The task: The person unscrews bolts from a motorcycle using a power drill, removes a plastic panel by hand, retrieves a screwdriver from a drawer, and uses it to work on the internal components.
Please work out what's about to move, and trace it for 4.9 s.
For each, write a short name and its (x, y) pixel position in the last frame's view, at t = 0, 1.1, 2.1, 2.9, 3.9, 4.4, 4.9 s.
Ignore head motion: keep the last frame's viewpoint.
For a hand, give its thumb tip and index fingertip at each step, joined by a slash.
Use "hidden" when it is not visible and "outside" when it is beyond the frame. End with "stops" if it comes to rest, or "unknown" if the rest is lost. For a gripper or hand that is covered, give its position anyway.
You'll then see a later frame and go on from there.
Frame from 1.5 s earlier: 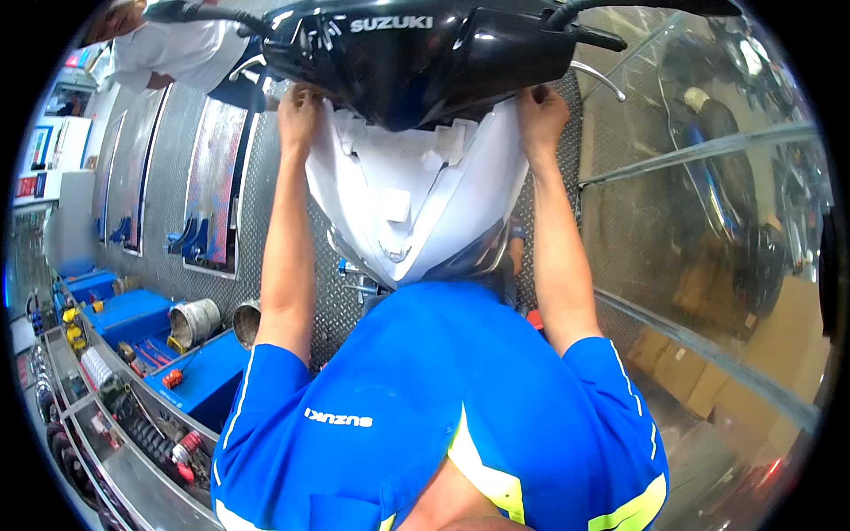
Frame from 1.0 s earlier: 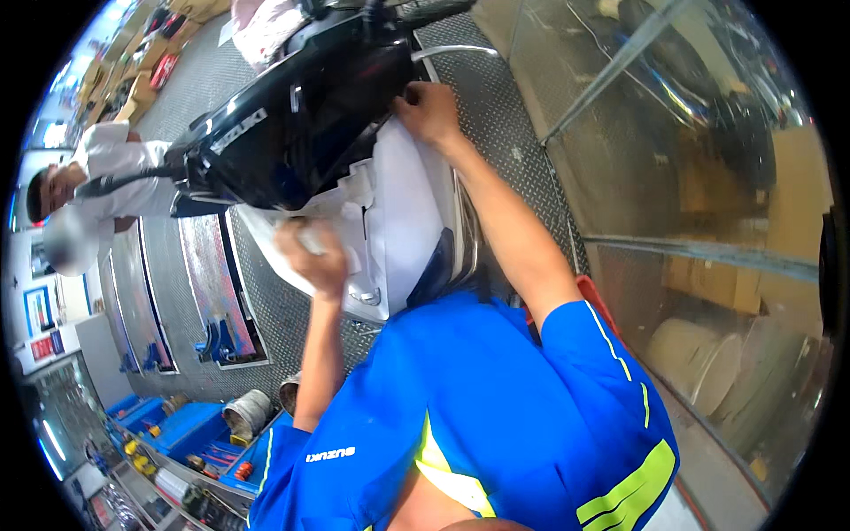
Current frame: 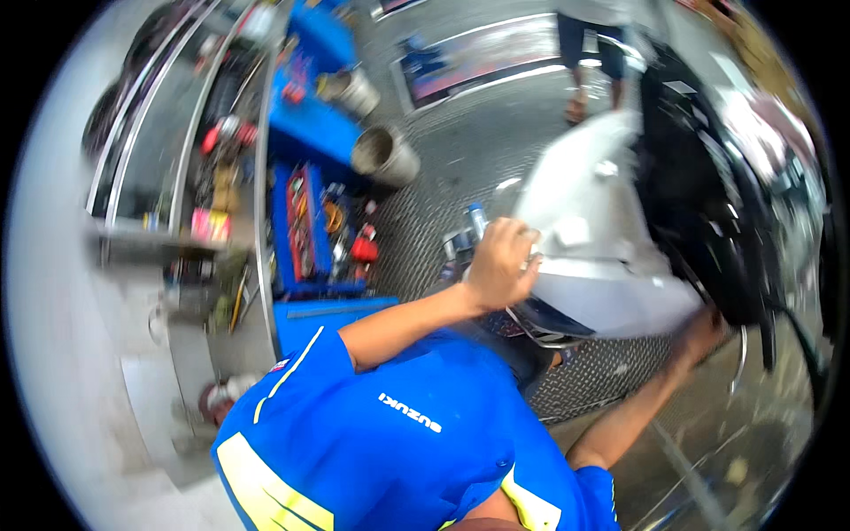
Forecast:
screwdriver with black and yellow handle: hidden hidden hidden (489, 322) (705, 363) (705, 332) (713, 318)
left hand: (530, 261)/(529, 239) (325, 269)/(322, 270) (296, 262)/(311, 266) (457, 310)/(470, 302) (678, 281)/(678, 243) (683, 275)/(669, 233) (674, 267)/(656, 229)
right hand: (708, 297)/(708, 292) (552, 336)/(560, 339) (531, 341)/(537, 353) (462, 314)/(465, 311) (707, 358)/(714, 354) (726, 324)/(726, 317) (735, 307)/(735, 306)

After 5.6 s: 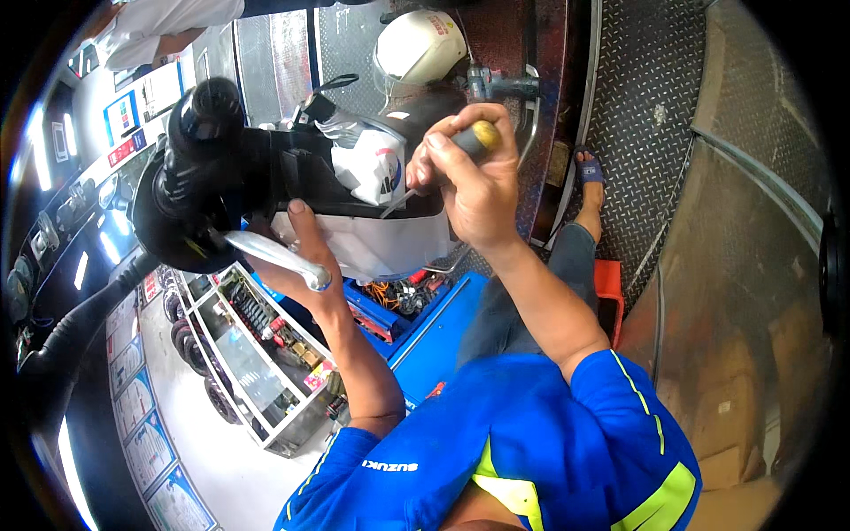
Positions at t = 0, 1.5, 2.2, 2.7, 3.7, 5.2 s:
screwdriver with black and yellow handle: (436, 173) (467, 142) (466, 138) (460, 140) (501, 81) (519, 114)
left hand: (299, 202)/(250, 214) (359, 202)/(346, 209) (359, 202)/(345, 214) (359, 200)/(344, 209) (355, 205)/(341, 213) (445, 166)/(449, 158)
right hand: (432, 141)/(455, 122) (467, 93)/(481, 80) (464, 86)/(478, 78) (465, 97)/(476, 100) (505, 14)/(517, 19) (531, 81)/(544, 73)

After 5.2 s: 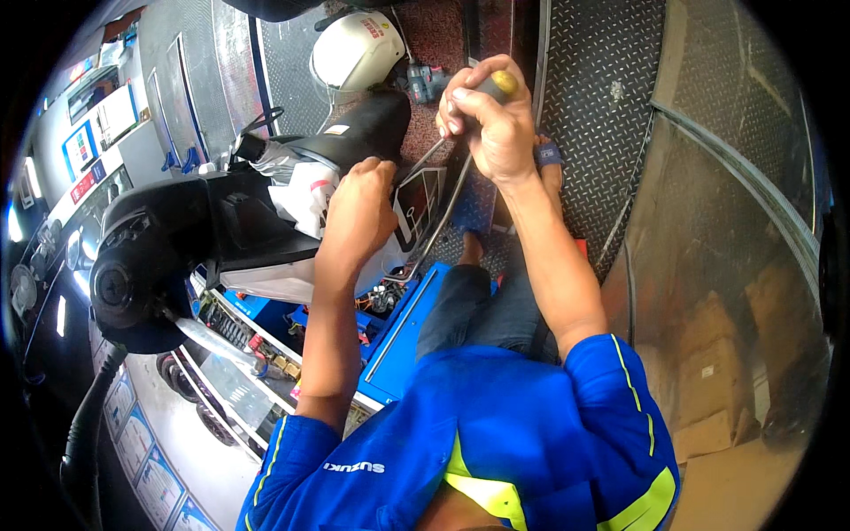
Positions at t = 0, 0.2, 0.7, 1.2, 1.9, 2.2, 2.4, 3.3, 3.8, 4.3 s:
screwdriver with black and yellow handle: (449, 133) (463, 157) (471, 190) (432, 197) (419, 183) (424, 172) (417, 175) (434, 286) (427, 301) (431, 288)
left hand: (384, 188)/(387, 178) (360, 244)/(363, 216) (254, 264)/(228, 269) (251, 252)/(227, 266) (251, 251)/(230, 267) (249, 253)/(227, 269) (249, 252)/(227, 265) (253, 254)/(227, 261) (245, 259)/(221, 259) (302, 309)/(280, 298)
right hand: (459, 94)/(473, 84) (479, 126)/(495, 115) (505, 178)/(517, 166) (485, 140)/(490, 137) (445, 119)/(452, 119) (446, 117)/(451, 120) (441, 125)/(446, 128) (464, 297)/(474, 283) (443, 321)/(446, 310) (468, 312)/(463, 288)

